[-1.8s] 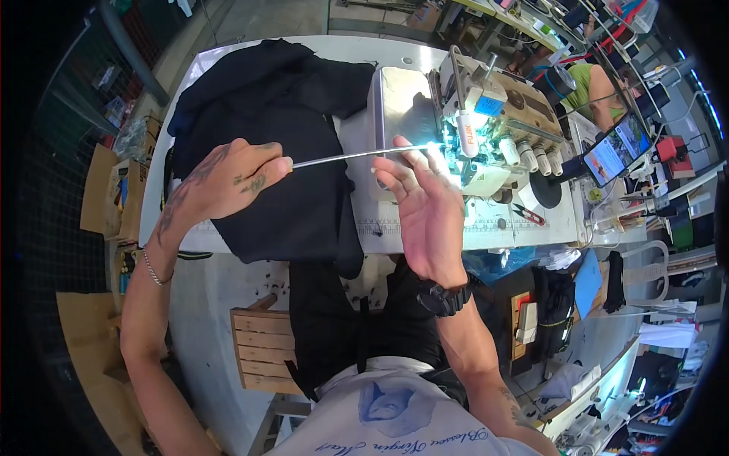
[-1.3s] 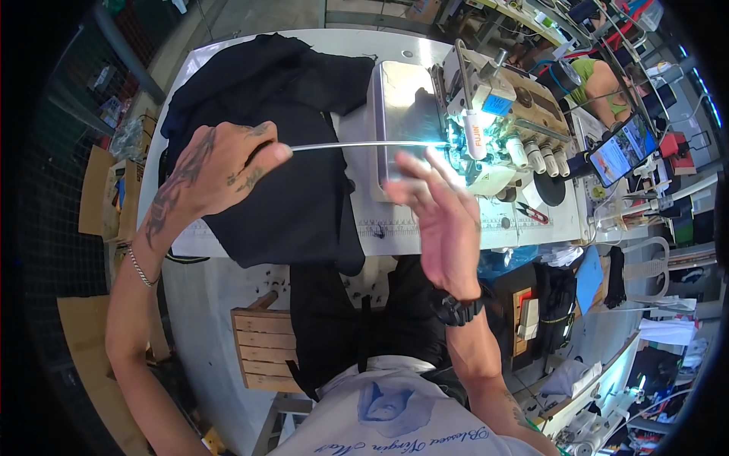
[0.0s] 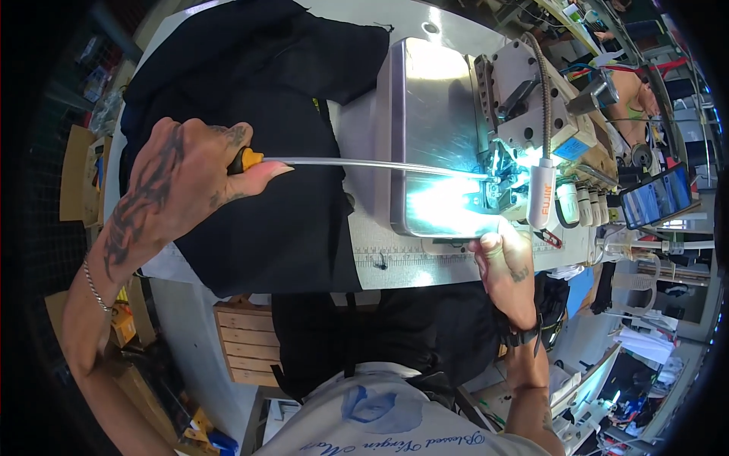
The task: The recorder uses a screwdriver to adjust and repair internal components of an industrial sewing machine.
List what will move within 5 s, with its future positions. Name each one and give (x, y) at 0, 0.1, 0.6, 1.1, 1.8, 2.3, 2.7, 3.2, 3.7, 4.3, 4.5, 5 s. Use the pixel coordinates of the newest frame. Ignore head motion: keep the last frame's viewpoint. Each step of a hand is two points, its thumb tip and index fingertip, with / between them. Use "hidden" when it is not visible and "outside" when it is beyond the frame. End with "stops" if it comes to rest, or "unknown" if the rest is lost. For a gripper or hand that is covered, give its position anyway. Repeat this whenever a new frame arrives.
long screwdriver with yellow and black handle: (317, 161) (315, 161) (316, 157) (276, 213) (235, 177) (255, 173) (266, 176) (275, 177) stops
left hand: (279, 181)/(229, 158) (281, 181)/(228, 157) (243, 177)/(213, 165) (233, 242)/(207, 270) (242, 214)/(276, 233) (266, 214)/(291, 233) (278, 218)/(297, 235) (286, 217)/(303, 232) stops
right hand: (481, 229)/(469, 234) (482, 230)/(471, 244) (482, 226)/(472, 240) (484, 249)/(485, 242) (483, 218)/(499, 193) (479, 213)/(493, 199) (479, 218)/(494, 203) (474, 222)/(494, 202) (476, 218)/(493, 204) (474, 218)/(496, 211) stops

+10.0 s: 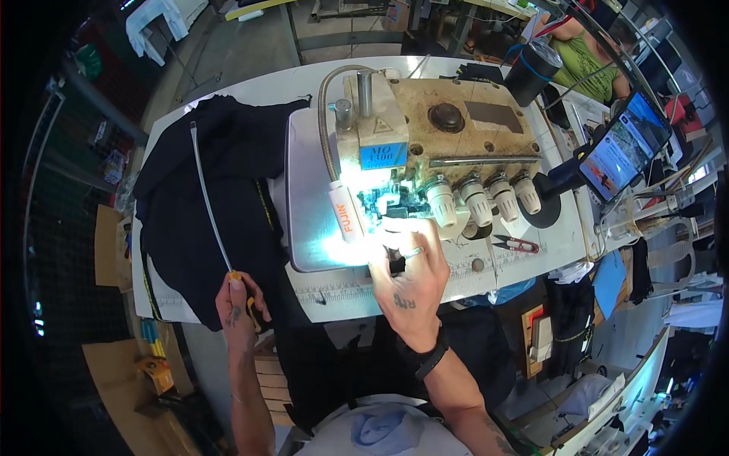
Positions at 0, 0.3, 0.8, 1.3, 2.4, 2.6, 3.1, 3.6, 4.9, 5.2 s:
long screwdriver with yellow and black handle: hidden (221, 246) (226, 245) (230, 245) (234, 165) (283, 137) (299, 139) (282, 144) (268, 150) (267, 148)
right hand: (384, 248)/(387, 234) (383, 249)/(387, 234) (387, 246)/(394, 232) (409, 236)/(409, 229) (536, 157)/(519, 155) (526, 157)/(509, 155) (525, 154)/(504, 160) (515, 160)/(511, 155) (389, 247)/(393, 225) (385, 244)/(391, 224)

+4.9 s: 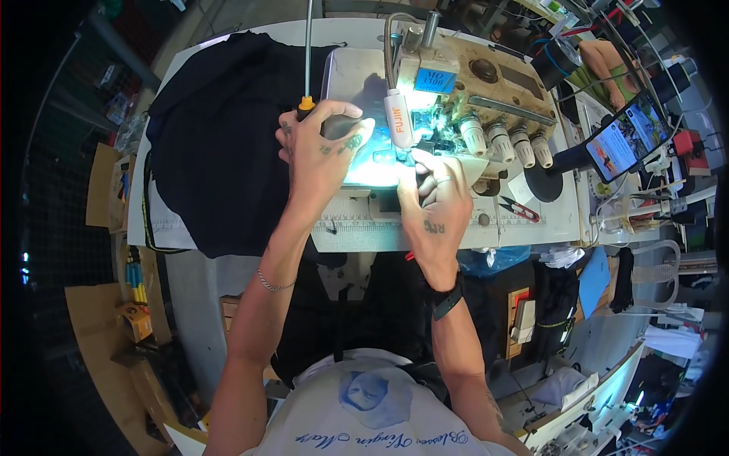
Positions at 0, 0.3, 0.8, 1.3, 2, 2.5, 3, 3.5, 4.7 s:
long screwdriver with yellow and black handle: (308, 75) (307, 75) (304, 75) (309, 74) (318, 73) (317, 68) (318, 69) (324, 66) (316, 70)
left hand: (361, 135)/(351, 118) (355, 137)/(350, 117) (363, 134)/(348, 116) (364, 132)/(353, 116) (370, 126)/(358, 109) (369, 120)/(354, 105) (369, 126)/(359, 109) (375, 125)/(365, 111) (364, 122)/(353, 107)
right hand: (410, 181)/(418, 161) (407, 178)/(416, 159) (406, 174)/(417, 160) (412, 171)/(418, 166) (414, 168)/(421, 151) (415, 170)/(417, 149) (545, 146)/(544, 136) (540, 125)/(530, 131) (530, 122)/(520, 123)

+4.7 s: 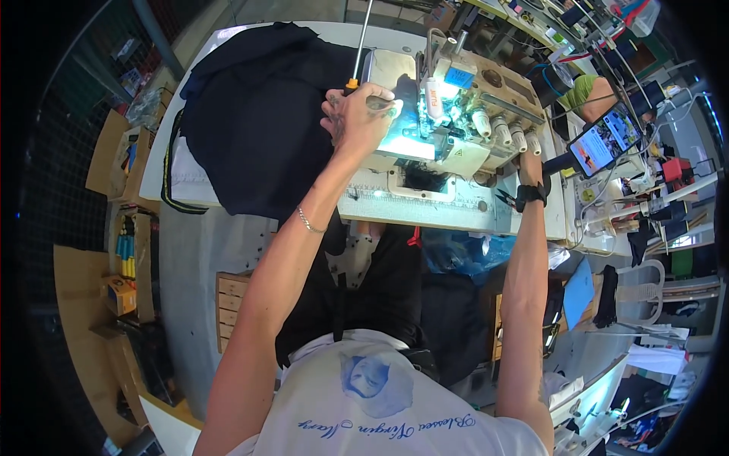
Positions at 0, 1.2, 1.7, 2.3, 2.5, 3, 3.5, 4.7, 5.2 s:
long screwdriver with yellow and black handle: (358, 63) (353, 62) (348, 64) (345, 64) (346, 64) (350, 65) (349, 63) stops
left hand: (391, 111)/(383, 98) (385, 113)/(378, 103) (380, 120)/(377, 107) (374, 121)/(374, 107) (377, 122)/(376, 107) (380, 119)/(376, 105) (381, 118)/(377, 105) (367, 121)/(365, 107) (374, 116)/(370, 104)
right hand: (525, 133)/(516, 135) (520, 140)/(520, 130) (526, 151)/(523, 141) (522, 146)/(523, 134) (524, 150)/(522, 141) (523, 146)/(523, 137) (524, 149)/(523, 139) (531, 132)/(515, 133) (518, 154)/(522, 140)

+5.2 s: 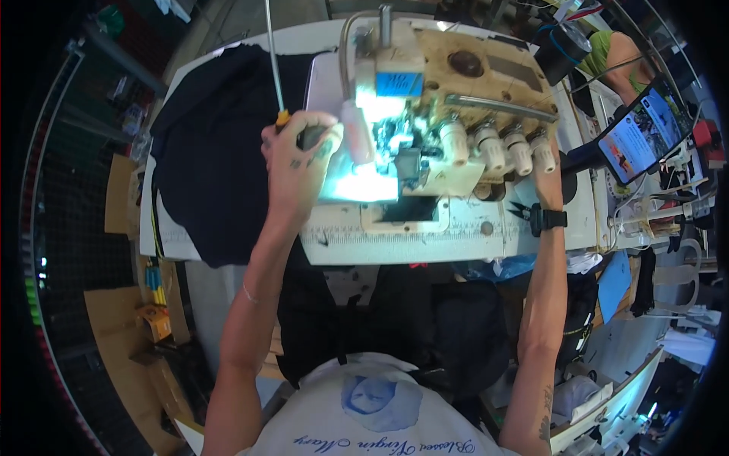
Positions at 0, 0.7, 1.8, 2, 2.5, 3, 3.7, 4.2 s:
long screwdriver with yellow and black handle: (278, 87) (232, 102) (252, 156) stops
left hand: (332, 140)/(326, 126) (261, 144)/(262, 113) (331, 180)/(314, 150) (379, 184)/(352, 139) (387, 189)/(358, 143) (310, 293)/(305, 290) (318, 275)/(278, 254) (319, 273)/(279, 252)
right hand: (534, 145)/(537, 125) (536, 123)/(539, 110) (539, 121)/(538, 111) (536, 125)/(540, 108) (542, 123)/(537, 127) (560, 124)/(551, 125) (572, 123)/(569, 110) (567, 113)/(558, 111)

